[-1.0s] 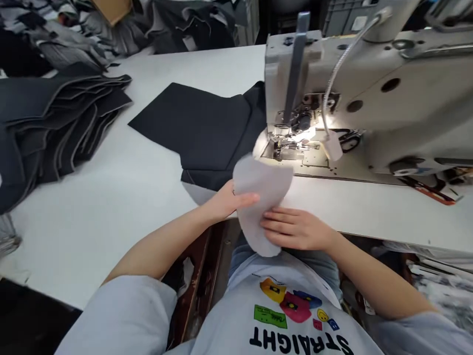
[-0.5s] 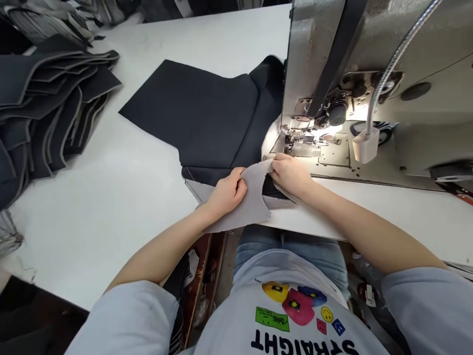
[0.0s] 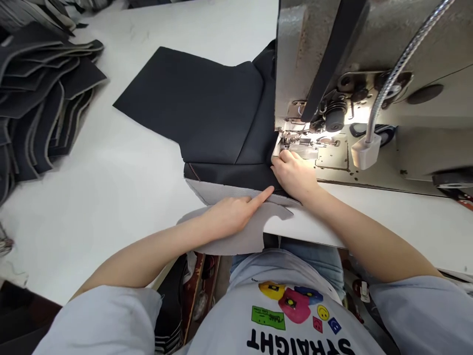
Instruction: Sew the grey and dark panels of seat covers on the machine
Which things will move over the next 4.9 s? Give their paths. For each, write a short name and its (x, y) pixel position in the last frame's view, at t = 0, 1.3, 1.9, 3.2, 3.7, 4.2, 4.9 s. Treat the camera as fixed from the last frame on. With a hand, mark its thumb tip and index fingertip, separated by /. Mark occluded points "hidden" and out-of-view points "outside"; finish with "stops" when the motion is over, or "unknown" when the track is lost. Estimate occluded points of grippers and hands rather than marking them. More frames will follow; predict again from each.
small rounded panel, grey side up: (236, 235) (231, 214) (249, 209) (260, 198) (263, 200) (267, 197) (266, 198)
large black seat cover with grey backing: (203, 113) (209, 119) (220, 109) (246, 96) (246, 99) (242, 105) (237, 101)
left hand: (250, 207)/(266, 186) (255, 186)/(262, 177) (269, 166)/(269, 161) (278, 160)/(284, 155) (280, 157)/(283, 162) (279, 157)/(281, 156) (281, 156)/(282, 156)
right hand: (276, 166)/(277, 169) (276, 164)/(271, 160) (286, 181)/(277, 178) (294, 191)/(283, 199) (295, 189)/(292, 197) (300, 190)/(292, 196) (302, 189)/(290, 194)

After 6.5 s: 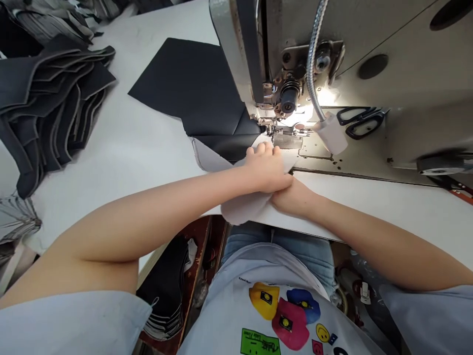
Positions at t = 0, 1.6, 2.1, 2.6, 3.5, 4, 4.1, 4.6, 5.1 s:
small rounded panel, grey side up: (251, 197) (229, 139) (223, 126) (226, 129) (227, 124) (228, 114) (228, 113) (229, 112) (241, 119)
large black seat cover with grey backing: (198, 91) (197, 63) (200, 55) (200, 51) (206, 48) (214, 42) (213, 38) (223, 52) (215, 41)
left hand: (288, 177)/(279, 153) (258, 149)/(269, 153) (251, 143)/(264, 148) (269, 145)/(258, 150) (264, 144)/(265, 149) (264, 130)/(267, 134) (265, 131)/(267, 134) (264, 133)/(267, 137) (236, 108)/(220, 102)

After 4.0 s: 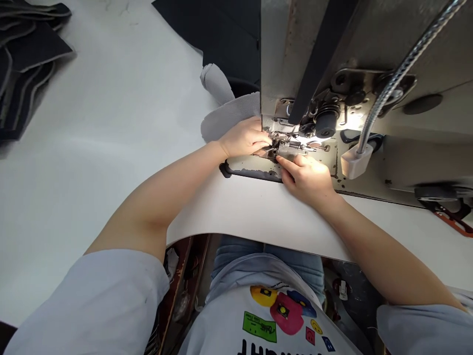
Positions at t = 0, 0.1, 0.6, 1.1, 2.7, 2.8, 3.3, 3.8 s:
small rounded panel, grey side up: (229, 118) (230, 118) (231, 116) (241, 123) hidden hidden (257, 75) (258, 75)
large black seat cover with grey backing: (222, 35) (222, 30) (232, 48) (220, 33) hidden hidden (171, 114) (181, 117)
left hand: (269, 140)/(269, 143) (269, 141)/(270, 143) (269, 144)/(270, 146) (237, 111)/(218, 102) unknown
right hand: (284, 168)/(279, 158) (284, 168)/(280, 158) (285, 168)/(280, 159) (281, 173)/(274, 163) (272, 201)/(254, 190) (272, 199)/(257, 193) (268, 192)/(253, 185) (250, 182)/(239, 177)

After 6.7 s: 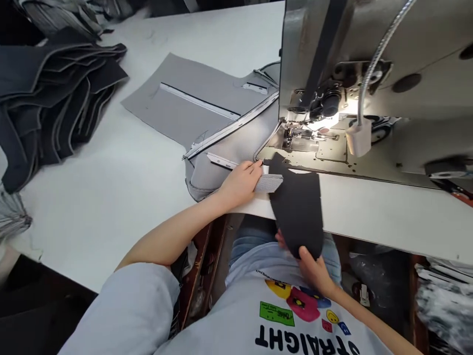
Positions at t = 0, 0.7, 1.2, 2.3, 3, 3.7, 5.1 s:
large black seat cover with grey backing: (211, 120) (219, 103) (222, 96) (228, 92) (229, 90) (233, 94) (235, 97)
small rounded panel, dark side up: hidden (278, 213) (290, 196) (315, 191) (321, 190) (320, 191) (286, 200)
left hand: (250, 183)/(258, 174) (258, 170)/(269, 161) (257, 167)/(269, 161) (266, 156)/(277, 162) (268, 154)/(278, 160) (277, 153)/(281, 159) (279, 158)/(284, 159)

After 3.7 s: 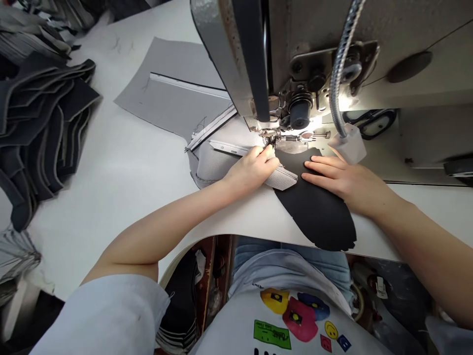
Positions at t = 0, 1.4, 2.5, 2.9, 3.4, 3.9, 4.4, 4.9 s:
large black seat cover with grey backing: (196, 104) (198, 108) (193, 99) (193, 83) (200, 90) (202, 87) (208, 82) (212, 80)
small rounded panel, dark side up: (314, 202) (276, 216) (252, 202) (243, 189) (239, 183) (233, 174) (226, 167) (220, 158)
left hand: (261, 163)/(268, 166) (264, 168)/(271, 167) (256, 166)/(270, 156) (259, 151)/(270, 146) (260, 165)/(267, 154) (259, 167)/(269, 152) (263, 159)/(268, 151) (261, 155)/(262, 163)
right hand: (325, 178)/(301, 178) (280, 210)/(264, 206) (282, 189)/(282, 193) (275, 190)/(264, 186) (271, 193)/(263, 187) (262, 203)/(256, 192) (254, 204)/(250, 189) (234, 204)/(239, 191)

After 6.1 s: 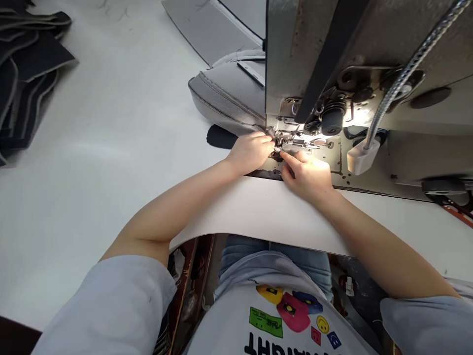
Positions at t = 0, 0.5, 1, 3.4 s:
large black seat cover with grey backing: (229, 61) (234, 50) (233, 48) hidden
left hand: (270, 146)/(268, 152) (271, 145)/(268, 149) (241, 126)/(240, 97) unknown
right hand: (286, 164)/(283, 152) (288, 165)/(283, 155) (272, 185)/(265, 176) (158, 231)/(156, 226)

